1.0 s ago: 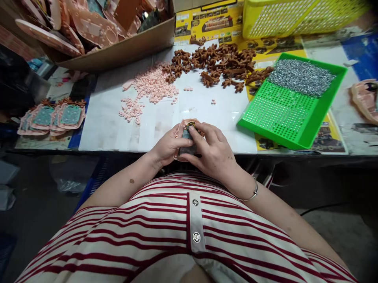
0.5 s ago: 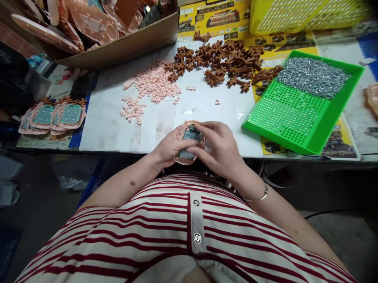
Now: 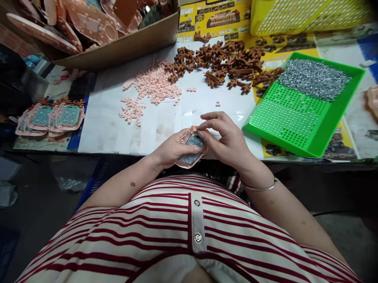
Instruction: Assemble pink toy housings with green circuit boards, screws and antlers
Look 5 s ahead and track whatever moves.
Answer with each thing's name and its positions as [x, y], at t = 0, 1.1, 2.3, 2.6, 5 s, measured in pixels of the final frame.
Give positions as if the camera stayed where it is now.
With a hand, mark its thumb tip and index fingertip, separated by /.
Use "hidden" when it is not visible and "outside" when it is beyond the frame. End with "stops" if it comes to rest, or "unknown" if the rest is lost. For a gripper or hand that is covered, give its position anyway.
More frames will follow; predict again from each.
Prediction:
pink toy housing with fitted green circuit board: [191, 149] [197, 151] [206, 144] [205, 141] [251, 150]
left hand: [205, 150]/[199, 137] [211, 153]/[207, 140] [219, 144]/[220, 131] [218, 138]/[216, 126] [271, 151]/[268, 144]
right hand: [199, 133]/[196, 131] [211, 134]/[205, 133] [206, 153]/[211, 128] [216, 141]/[213, 127] unknown

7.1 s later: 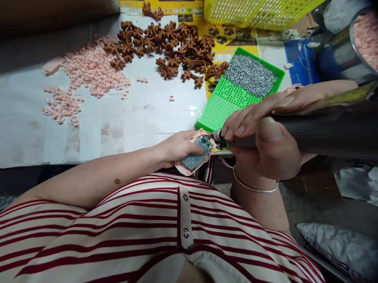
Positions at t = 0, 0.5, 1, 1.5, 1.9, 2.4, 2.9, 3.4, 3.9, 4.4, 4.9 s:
pink toy housing with fitted green circuit board: [196, 153] [195, 152] [196, 153] [191, 152] [177, 130] [177, 130] [177, 130] [178, 130] [176, 135] [120, 122] [106, 116]
grey electric screwdriver: hidden [348, 125] [350, 120] [352, 116] [286, 154] [271, 161] [267, 157] [262, 155] [317, 169] [337, 159] [337, 159]
left hand: [206, 153]/[209, 146] [207, 153]/[210, 146] [207, 153]/[209, 146] [205, 153]/[205, 143] [185, 125]/[182, 118] [185, 127]/[185, 119] [187, 128]/[187, 119] [188, 128]/[188, 119] [183, 132]/[186, 122] [123, 117]/[133, 105] [103, 107]/[115, 97]

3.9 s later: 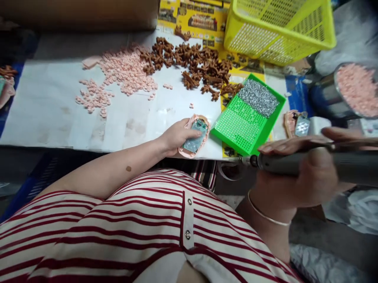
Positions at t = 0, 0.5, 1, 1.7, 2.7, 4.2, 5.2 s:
pink toy housing with fitted green circuit board: [195, 136] [144, 114] [133, 107] [142, 124] [145, 128] [149, 136] [147, 134]
grey electric screwdriver: [325, 166] [337, 159] stops
brown plastic antler: hidden hidden [180, 90] [176, 119] [171, 114] [166, 119] [165, 114]
left hand: [203, 134]/[205, 127] [157, 113]/[161, 105] [142, 102]/[149, 96] [153, 121]/[162, 112] [155, 126]/[163, 119] [160, 137]/[166, 132] [158, 133]/[163, 129]
right hand: [306, 151]/[320, 138] [207, 94]/[208, 88] [183, 95]/[184, 92] [174, 118]/[179, 115] [168, 112]/[176, 108] [158, 117]/[165, 116] [165, 108]/[168, 112]

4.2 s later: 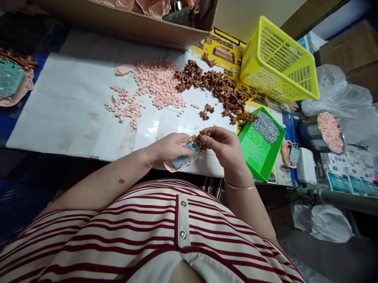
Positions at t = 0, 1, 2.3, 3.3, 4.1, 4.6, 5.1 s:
pink toy housing with fitted green circuit board: [184, 154] [184, 152] outside outside stops
brown plastic antler: [203, 140] [199, 134] outside [7, 47] stops
pink toy housing shell: hidden hidden outside outside [184, 97] [179, 95] [164, 81]
green circuit board with brown back: hidden hidden hidden hidden [202, 133] [198, 145] [192, 136]
left hand: [195, 156]/[198, 151] [194, 153]/[197, 148] [16, 79]/outside unknown
right hand: [199, 138]/[201, 136] [205, 130]/[201, 131] [198, 143]/[196, 142] [196, 142]/[192, 142] [214, 133]/[198, 121] [179, 149]/[179, 125] [183, 160]/[176, 140]

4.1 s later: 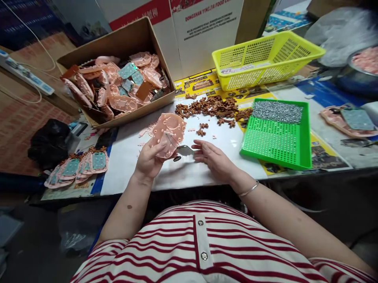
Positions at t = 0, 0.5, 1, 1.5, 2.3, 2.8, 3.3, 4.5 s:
pink toy housing shell: [168, 134] [162, 135] [154, 133] [155, 137] [171, 143] [193, 153] [197, 158] [186, 156]
green circuit board with brown back: [185, 150] [183, 159] [183, 155] [196, 146] [192, 167] [218, 172] [216, 171] [211, 166]
small round black speaker: [177, 159] [178, 159] [179, 160] [199, 159] [213, 156] [214, 147] [206, 144] [184, 143]
left hand: [168, 143]/[169, 135] [161, 145]/[165, 141] [153, 142]/[158, 137] [158, 144]/[159, 142] [171, 151]/[169, 136] [198, 163]/[197, 149] [203, 165]/[201, 153] [192, 162]/[192, 155]
right hand: [199, 146]/[193, 142] [187, 168]/[182, 150] [178, 172]/[177, 161] [199, 170]/[192, 156] [213, 165]/[207, 158] [207, 153]/[216, 158] [203, 147]/[210, 145] [213, 172]/[215, 165]

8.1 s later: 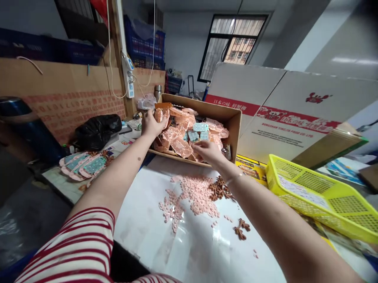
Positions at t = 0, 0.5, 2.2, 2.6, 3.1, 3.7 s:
pink toy housing with wired board and speaker: [158, 117] [159, 118] [153, 141] [188, 174] [237, 213] [297, 258]
left hand: [164, 121]/[154, 110] [169, 128]/[158, 116] [154, 134]/[153, 129] [199, 174]/[190, 165] [259, 253]/[234, 198] [284, 268]/[254, 209]
right hand: [190, 147]/[192, 149] [173, 127]/[176, 129] unknown

